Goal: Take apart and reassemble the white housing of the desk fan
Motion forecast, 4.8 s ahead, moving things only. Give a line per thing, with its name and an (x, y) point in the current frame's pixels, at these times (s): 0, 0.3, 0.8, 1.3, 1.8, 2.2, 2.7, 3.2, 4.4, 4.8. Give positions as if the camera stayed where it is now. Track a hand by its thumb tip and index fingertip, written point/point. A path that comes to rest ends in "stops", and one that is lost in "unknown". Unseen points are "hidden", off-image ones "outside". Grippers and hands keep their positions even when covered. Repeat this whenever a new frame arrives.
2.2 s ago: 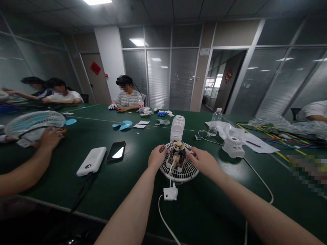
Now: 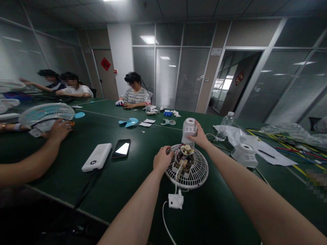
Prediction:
white vented motor housing: (190, 127) (191, 127) (192, 127) (193, 126) (191, 128) (191, 129) (194, 126) (180, 122) (184, 153) (185, 154)
white vented motor housing: (188, 137) (189, 137) (189, 136) (189, 136) (188, 137) (188, 137) (189, 135) (173, 131) (163, 130) (170, 128)
left hand: (173, 151)/(171, 148) (172, 151)/(171, 148) (172, 151)/(171, 148) (172, 151)/(171, 148) (172, 151)/(171, 148) (173, 151)/(171, 148) (173, 151)/(171, 148) (174, 143)/(171, 138) (158, 138)/(159, 137) (163, 137)/(165, 137)
right hand: (189, 135)/(196, 120) (190, 135)/(196, 121) (191, 134)/(198, 120) (192, 134)/(199, 120) (190, 138)/(198, 121) (190, 137)/(196, 122) (192, 135)/(199, 119) (180, 136)/(188, 113) (185, 161)/(190, 141) (169, 139)/(175, 110)

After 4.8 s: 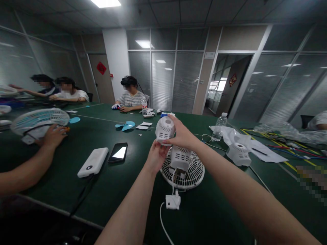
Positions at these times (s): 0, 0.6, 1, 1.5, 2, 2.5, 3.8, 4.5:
white desk fan grille with motor: (182, 171) (182, 170) (183, 171) (186, 174) (190, 176) (192, 180) stops
white vented motor housing: (181, 157) (181, 157) (181, 157) (186, 155) (188, 154) stops
white vented motor housing: (165, 130) (181, 132) (187, 133) stops
left hand: (159, 139)/(161, 139) (167, 150)/(166, 147) (168, 152)/(168, 149) (171, 152)/(170, 151) (179, 156)/(180, 149) (179, 158)/(180, 153) (187, 169)/(182, 147) (188, 174)/(183, 149)

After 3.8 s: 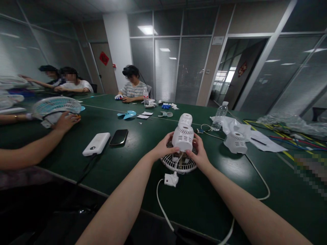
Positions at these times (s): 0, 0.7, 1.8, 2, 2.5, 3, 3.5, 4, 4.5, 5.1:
left hand: (179, 150)/(176, 132) (178, 153)/(177, 133) (177, 159)/(177, 133) (177, 158)/(177, 133) (177, 156)/(177, 133) (176, 158)/(176, 133) stops
right hand: (186, 150)/(193, 133) (187, 153)/(195, 132) (185, 156)/(192, 130) (185, 156)/(192, 130) (184, 155)/(193, 130) (189, 159)/(191, 132) (186, 157)/(191, 133) (185, 158)/(191, 132) (185, 158)/(189, 134) (187, 161)/(189, 135)

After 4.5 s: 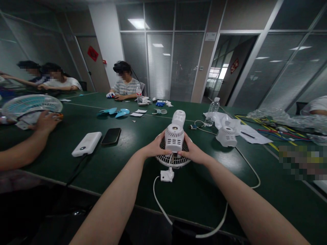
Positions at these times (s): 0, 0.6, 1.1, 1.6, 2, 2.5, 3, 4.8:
white desk fan grille with motor: (173, 154) (173, 154) (173, 154) (174, 153) (174, 152) (175, 151) (172, 155) (242, 172)
white vented motor housing: (174, 138) (175, 139) (176, 139) (175, 139) (178, 139) (182, 136) (178, 138) (263, 164)
right hand: (178, 153)/(181, 129) (179, 156)/(181, 131) (178, 154)/(181, 130) (181, 150)/(187, 127) (184, 143)/(189, 128) (185, 148)/(188, 131) (183, 152)/(186, 131) (253, 171)/(284, 165)

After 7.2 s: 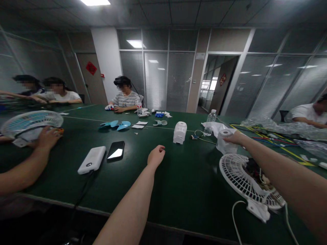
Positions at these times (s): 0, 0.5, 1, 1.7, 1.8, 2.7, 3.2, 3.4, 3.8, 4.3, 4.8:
white desk fan grille with motor: (250, 180) hidden hidden (178, 158) (178, 158) (179, 159) (180, 160) (183, 163) stops
white vented motor housing: (180, 130) (180, 130) (180, 130) (180, 130) (180, 130) (193, 128) (193, 139) (189, 137) (183, 141) (182, 145) (183, 149)
left hand: (164, 150)/(164, 148) (164, 151)/(165, 149) (165, 150)/(165, 149) (165, 147)/(164, 145) (165, 147)/(164, 145) (165, 146)/(163, 146) (166, 146)/(165, 145) (172, 144)/(172, 135) (175, 145)/(175, 137) (174, 144)/(174, 137) (177, 149)/(176, 139)

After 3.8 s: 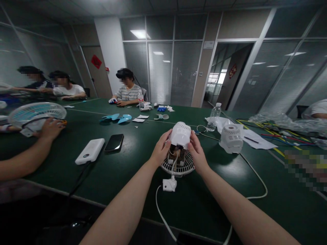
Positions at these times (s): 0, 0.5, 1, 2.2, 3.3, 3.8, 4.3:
white vented motor housing: (180, 135) (179, 139) (180, 144) stops
left hand: (171, 139)/(172, 131) (169, 139)/(172, 131) (173, 143)/(173, 133) (176, 151)/(173, 131) (177, 158)/(174, 131) stops
right hand: (188, 142)/(192, 131) (187, 147)/(189, 133) (186, 150)/(191, 135) (181, 156)/(188, 134) stops

